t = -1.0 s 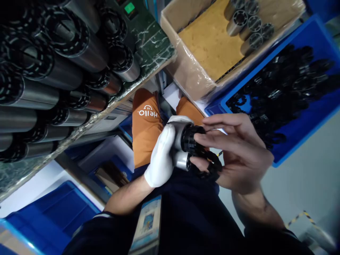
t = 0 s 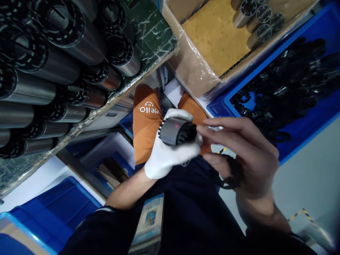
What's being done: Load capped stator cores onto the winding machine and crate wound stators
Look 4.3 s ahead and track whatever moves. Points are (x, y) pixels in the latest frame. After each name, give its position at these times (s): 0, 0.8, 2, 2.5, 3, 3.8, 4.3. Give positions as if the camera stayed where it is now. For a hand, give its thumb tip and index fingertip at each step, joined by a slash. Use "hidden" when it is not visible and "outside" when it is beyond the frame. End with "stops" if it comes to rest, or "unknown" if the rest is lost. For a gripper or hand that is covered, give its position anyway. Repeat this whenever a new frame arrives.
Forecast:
pair of steel stator cores: (174, 135) (174, 131) (59, 107) outside hidden hidden hidden
pair of steel stator cores: (243, 11) (243, 11) (243, 11) (243, 11) (243, 11) outside (220, 100)
black plastic end cap: (186, 133) (179, 117) hidden hidden hidden hidden hidden
black plastic end cap: (229, 172) (187, 144) hidden hidden hidden hidden hidden
left hand: (197, 137)/(184, 118) (156, 104)/(178, 109) (122, 117)/(38, 50) unknown
right hand: (200, 149)/(198, 133) (187, 156)/(187, 140) unknown

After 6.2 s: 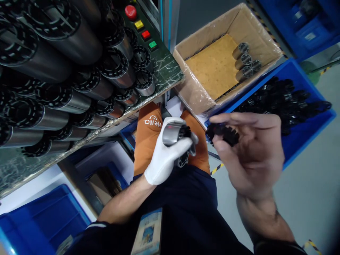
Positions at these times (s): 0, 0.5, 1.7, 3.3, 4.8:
black plastic end cap: (185, 133) (175, 130) (177, 126) hidden hidden
black plastic end cap: (219, 133) (200, 150) (184, 150) hidden hidden
black plastic end cap: hidden hidden (200, 160) hidden (190, 141)
left hand: (195, 137)/(182, 125) (147, 116)/(174, 119) (159, 112)/(179, 123) unknown
right hand: (216, 141)/(229, 118) (199, 148)/(205, 143) (187, 162)/(184, 145) (240, 126)/(244, 126) unknown

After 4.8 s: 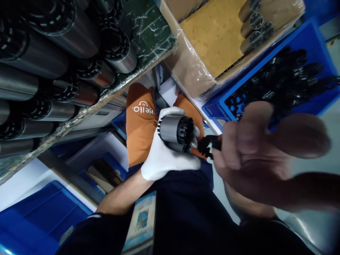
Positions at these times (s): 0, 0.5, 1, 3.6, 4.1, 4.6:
pair of steel stator cores: (174, 132) (162, 136) (165, 132) outside hidden hidden
black plastic end cap: (185, 131) (170, 134) (169, 118) hidden hidden hidden
black plastic end cap: hidden (195, 146) (182, 147) hidden hidden hidden
left hand: (206, 165)/(184, 116) (172, 137)/(167, 119) (132, 102)/(164, 103) unknown

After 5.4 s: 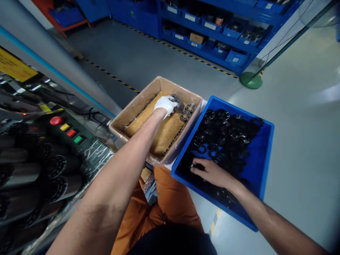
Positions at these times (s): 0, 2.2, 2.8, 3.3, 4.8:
pair of steel stator cores: (175, 103) outside outside outside outside
black plastic end cap: (198, 167) outside outside outside (100, 246)
left hand: (180, 100)/(178, 102) outside outside outside (66, 251)/(110, 224)
right hand: (189, 169)/(193, 171) outside outside outside/(121, 241) outside

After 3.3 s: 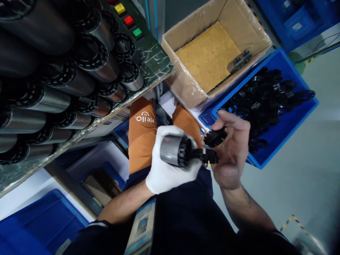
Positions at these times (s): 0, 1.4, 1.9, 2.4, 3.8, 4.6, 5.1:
pair of steel stator cores: (173, 151) (170, 136) (170, 131) (176, 144) (184, 146) (176, 141) (167, 130)
black plastic end cap: (185, 152) (175, 126) (166, 116) hidden hidden hidden hidden
black plastic end cap: (206, 156) (178, 150) (183, 134) hidden hidden hidden hidden
black plastic end cap: (215, 137) (199, 153) (201, 153) (194, 151) (198, 136) (188, 138) (170, 116)
black plastic end cap: hidden hidden hidden hidden (231, 137) (212, 144) (200, 140)
left hand: (204, 162)/(182, 139) (157, 113)/(175, 118) (156, 115)/(174, 116) unknown
right hand: (220, 171)/(215, 114) (183, 143)/(177, 144) (176, 156)/(189, 130) (178, 158)/(182, 138) (210, 132)/(211, 124) (196, 133)/(195, 131) (203, 152)/(203, 146)

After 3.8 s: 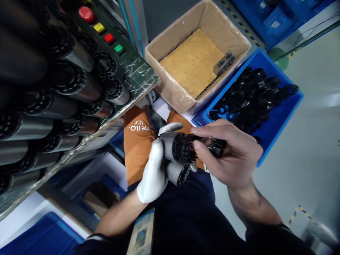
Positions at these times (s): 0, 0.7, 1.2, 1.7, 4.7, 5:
pair of steel stator cores: (174, 158) (164, 154) (156, 142) (158, 146) hidden hidden
black plastic end cap: (184, 148) (176, 149) (158, 128) (163, 133) hidden hidden
black plastic end cap: (216, 147) (199, 154) (189, 151) (171, 157) hidden hidden
left hand: (153, 136)/(176, 127) (170, 159)/(171, 133) (133, 121)/(156, 115) (139, 122)/(160, 121) (199, 112)/(210, 84) (228, 61)/(234, 45)
right hand: (197, 142)/(194, 137) (185, 143)/(181, 143) (193, 163)/(192, 157) (175, 168)/(171, 153) (245, 104)/(248, 101) (244, 104)/(247, 98)

